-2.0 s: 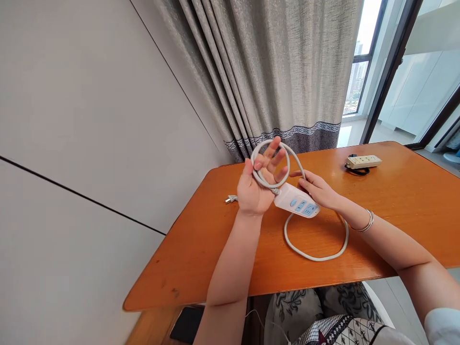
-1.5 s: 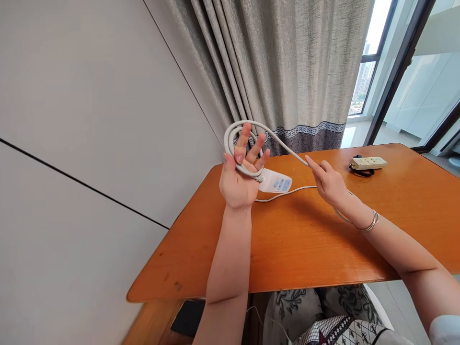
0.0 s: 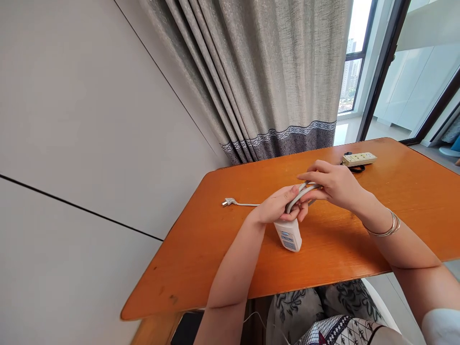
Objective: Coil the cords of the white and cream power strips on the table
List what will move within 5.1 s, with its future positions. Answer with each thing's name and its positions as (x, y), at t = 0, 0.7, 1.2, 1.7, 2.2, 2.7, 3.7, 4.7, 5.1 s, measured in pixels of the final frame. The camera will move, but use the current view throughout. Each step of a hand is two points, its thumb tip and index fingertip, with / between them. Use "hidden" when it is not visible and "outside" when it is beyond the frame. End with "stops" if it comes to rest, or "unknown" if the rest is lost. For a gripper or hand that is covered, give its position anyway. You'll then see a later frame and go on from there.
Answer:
white power strip with cord: (289, 234) (301, 226) (268, 185) (277, 185) (274, 193) (286, 201) (298, 229) (270, 192) (279, 198)
left hand: (301, 184)/(303, 207) (254, 159)/(257, 176) (183, 157)/(201, 172) (201, 154)/(226, 169) (222, 154)/(243, 171) (277, 171)/(284, 173) (277, 163)/(281, 188) (192, 154)/(225, 173) (254, 164)/(268, 179)
right hand: (301, 198)/(297, 177) (300, 173)/(289, 170) (291, 199)/(281, 193) (304, 184)/(305, 185) (310, 183)/(309, 185) (297, 215)/(291, 212) (303, 164)/(297, 179) (298, 181)/(288, 171) (295, 196)/(289, 194)

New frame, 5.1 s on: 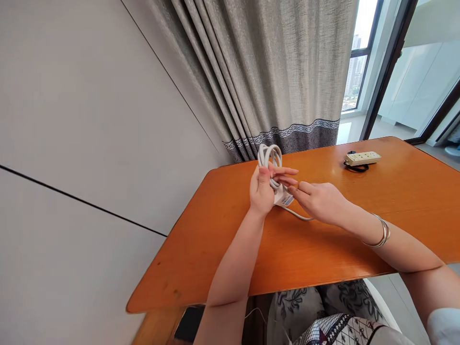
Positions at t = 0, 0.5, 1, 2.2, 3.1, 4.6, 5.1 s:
white power strip with cord: (282, 196) (286, 192) (299, 199) (288, 204) (292, 183) (289, 222) (300, 228)
left hand: (258, 161)/(271, 177) (288, 173)/(291, 183) (302, 186)/(306, 203) (201, 159)/(233, 169) (294, 180)/(299, 194) (316, 202)/(302, 187) (310, 203)/(300, 194)
right hand: (298, 195)/(291, 192) (303, 210)/(288, 186) (308, 196)/(298, 176) (298, 192)/(286, 172) (302, 206)/(294, 209) (314, 174)/(310, 160) (309, 190)/(299, 150)

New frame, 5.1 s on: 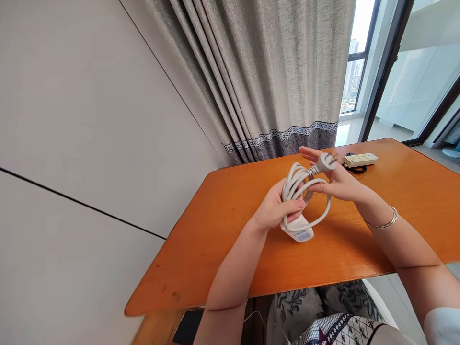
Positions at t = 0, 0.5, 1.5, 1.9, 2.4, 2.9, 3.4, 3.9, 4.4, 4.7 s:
white power strip with cord: (298, 228) (286, 221) (282, 203) (285, 196) (277, 210) (296, 181) (297, 184) (302, 164) (304, 165) (305, 163)
left hand: (308, 204)/(298, 195) (301, 178)/(295, 181) (246, 157)/(248, 154) (252, 155)/(250, 153) (261, 161)/(260, 162) (283, 165)/(282, 169) (287, 165)/(293, 174) (277, 164)/(288, 164) (294, 170)/(290, 174) (294, 173)/(290, 175)
right hand: (307, 191)/(297, 151) (298, 176)/(299, 181) (286, 222)/(283, 205) (300, 205)/(290, 193) (287, 221)/(281, 214) (301, 170)/(307, 171) (299, 175)/(297, 169) (309, 157)/(305, 158) (312, 160)/(306, 163) (315, 157)/(308, 163)

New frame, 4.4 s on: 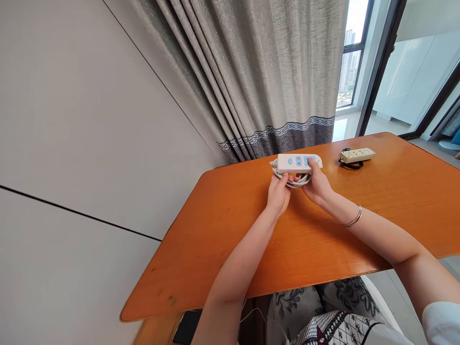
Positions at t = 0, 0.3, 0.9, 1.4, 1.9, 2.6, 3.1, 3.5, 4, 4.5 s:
white power strip with cord: (299, 163) (301, 161) (302, 165) (294, 173) (301, 182) (369, 189) (349, 201) (347, 201) (343, 203) (358, 191)
left hand: (289, 169)/(285, 173) (289, 171)/(285, 174) (276, 166)/(282, 167) (276, 169)/(280, 173) (288, 183)/(290, 182) (299, 191)/(300, 189) (347, 224)/(341, 196) (345, 222)/(341, 197) (342, 222)/(337, 191) (336, 218)/(328, 188)
right hand: (308, 157)/(301, 161) (311, 154)/(303, 161) (313, 154)/(307, 165) (301, 160)/(301, 170) (302, 170)/(304, 176) (373, 182)/(371, 188) (351, 192)/(349, 195) (350, 196)/(353, 176) (355, 235)/(332, 195) (360, 213)/(354, 187)

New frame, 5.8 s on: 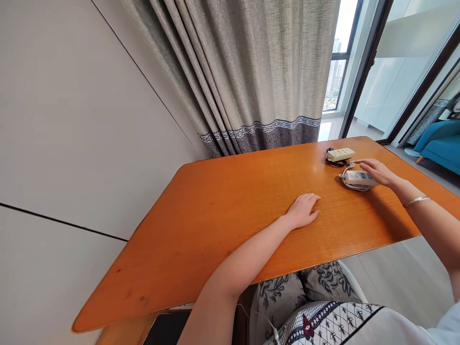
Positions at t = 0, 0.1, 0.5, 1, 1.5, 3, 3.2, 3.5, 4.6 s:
white power strip with cord: (361, 178) (361, 178) (361, 178) (362, 179) (367, 181) (367, 181) (367, 181) (367, 181) (328, 186)
left hand: (319, 212)/(321, 200) (319, 213)/(321, 201) (319, 213)/(321, 204) (319, 213)/(322, 204) (320, 213)/(321, 204) (319, 213)/(319, 205) (319, 212)/(319, 207) (297, 202)/(301, 202) (296, 199)/(298, 188)
right hand: (359, 164)/(352, 164) (353, 163)/(348, 166) (342, 164)/(345, 167) (343, 164)/(354, 172) (352, 164)/(361, 172) (294, 193)/(294, 196) (294, 193)/(294, 196) (303, 188)/(301, 187) (317, 186)/(318, 184)

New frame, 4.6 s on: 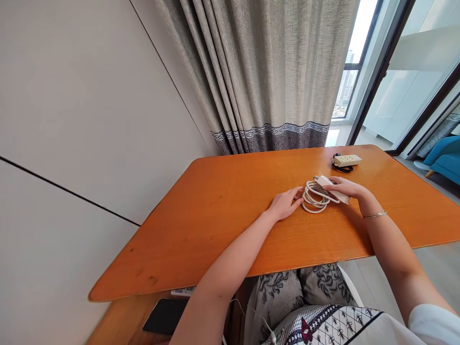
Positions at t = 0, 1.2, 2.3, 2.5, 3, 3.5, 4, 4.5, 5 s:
white power strip with cord: (333, 189) (325, 182) (314, 193) (318, 189) (318, 192) (321, 186) (353, 167) stops
left hand: (301, 200)/(303, 189) (232, 179)/(229, 177) (267, 186)/(272, 181) (261, 183)/(263, 178) (253, 189)/(255, 185) (203, 177)/(211, 179) (162, 192)/(148, 188) (202, 182)/(170, 182) (262, 188)/(262, 183)
right hand: (321, 188)/(323, 186) (318, 173)/(321, 176) (309, 198)/(301, 185) (312, 193)/(305, 179) (313, 196)/(305, 183) (315, 187)/(311, 176) (351, 160)/(356, 161) (352, 161)/(361, 153) (351, 161)/(358, 153)

